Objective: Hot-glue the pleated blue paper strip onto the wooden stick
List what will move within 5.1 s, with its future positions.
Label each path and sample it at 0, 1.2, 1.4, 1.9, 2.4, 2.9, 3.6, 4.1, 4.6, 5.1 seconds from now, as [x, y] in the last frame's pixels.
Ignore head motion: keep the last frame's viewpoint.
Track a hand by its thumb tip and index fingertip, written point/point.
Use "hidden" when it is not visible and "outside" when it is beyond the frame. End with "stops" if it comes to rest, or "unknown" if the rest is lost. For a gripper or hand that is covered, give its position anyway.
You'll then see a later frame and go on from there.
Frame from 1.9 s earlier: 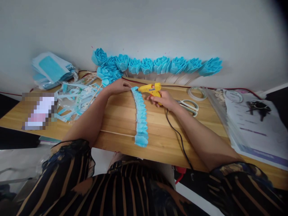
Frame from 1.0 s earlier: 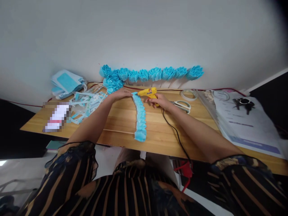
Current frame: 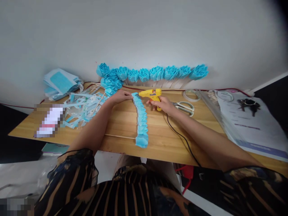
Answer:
left hand: [134, 98]/[132, 100] [132, 92]/[131, 96] [132, 92]/[131, 96] [133, 93]/[132, 96] [133, 92]/[132, 96] [133, 92]/[132, 95] [134, 93]/[134, 92] [133, 97]/[134, 89] [132, 96]/[133, 88] [134, 95]/[133, 87]

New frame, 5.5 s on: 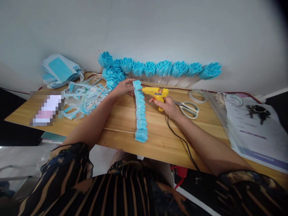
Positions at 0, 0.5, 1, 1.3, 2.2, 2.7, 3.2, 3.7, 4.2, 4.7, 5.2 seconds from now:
yellow hot glue gun: [158, 93] [158, 93] [158, 93] [156, 95] [154, 97] [152, 98] [154, 96] [158, 93] [160, 97] [158, 94] [157, 96]
left hand: [136, 89]/[137, 81] [136, 89]/[136, 81] [134, 89]/[135, 82] [134, 88]/[135, 82] [132, 86]/[135, 82] [128, 71]/[127, 66] [124, 78]/[126, 73] [124, 104]/[124, 105] [132, 98]/[130, 100] [117, 129]/[117, 123] [113, 128]/[116, 128]
right hand: [153, 101]/[150, 101] [153, 101]/[150, 102] [154, 102]/[151, 102] [153, 103]/[150, 104] [151, 106]/[149, 106] [150, 106]/[150, 106] [151, 103]/[149, 103] [154, 101]/[151, 100] [155, 104]/[154, 104] [153, 101]/[152, 101] [152, 107]/[150, 102]

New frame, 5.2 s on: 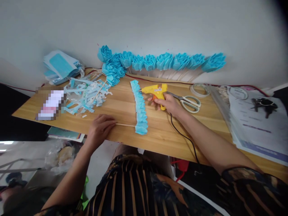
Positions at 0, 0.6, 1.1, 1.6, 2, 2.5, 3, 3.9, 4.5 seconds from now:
yellow hot glue gun: [157, 91] [160, 88] [156, 90] [154, 92] [153, 92] [153, 92] [152, 93] [164, 85] [162, 85]
pleated blue paper strip: [140, 107] [140, 106] [140, 105] [140, 107] [140, 110] [141, 112] [141, 114] stops
thin wooden stick: [120, 124] [118, 122] [118, 122] [117, 125] [117, 129] [116, 131] [114, 133] stops
left hand: [114, 123]/[117, 123] [113, 120]/[115, 121] [114, 121]/[115, 122] [113, 123]/[115, 124] [112, 126]/[114, 127] [114, 128]/[116, 128] [112, 131]/[114, 131] [113, 131]/[116, 129] [112, 130]/[115, 127]
right hand: [152, 101]/[150, 97] [156, 98]/[152, 93] [153, 100]/[148, 95] [149, 101]/[146, 98] [148, 101]/[147, 99] [150, 102]/[148, 99] [150, 102]/[147, 99] [161, 92]/[157, 89] [158, 92]/[156, 89]

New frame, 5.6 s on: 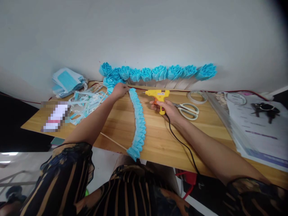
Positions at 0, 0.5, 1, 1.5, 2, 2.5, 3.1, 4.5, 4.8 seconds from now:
yellow hot glue gun: [159, 95] [160, 95] [159, 95] [149, 85] [152, 88] [151, 86] [151, 88] stops
left hand: [129, 90]/[127, 92] [130, 86]/[131, 88] [126, 88]/[129, 89] [112, 126]/[115, 123] [111, 138]/[113, 134] [110, 136]/[112, 133] [108, 133]/[111, 132] stops
right hand: [154, 101]/[154, 100] [155, 101]/[154, 100] [155, 101]/[153, 100] [146, 93]/[144, 90] [147, 96]/[148, 94] [146, 92]/[146, 92] [145, 94]/[146, 93] [144, 94]/[144, 94] [143, 95]/[144, 94]

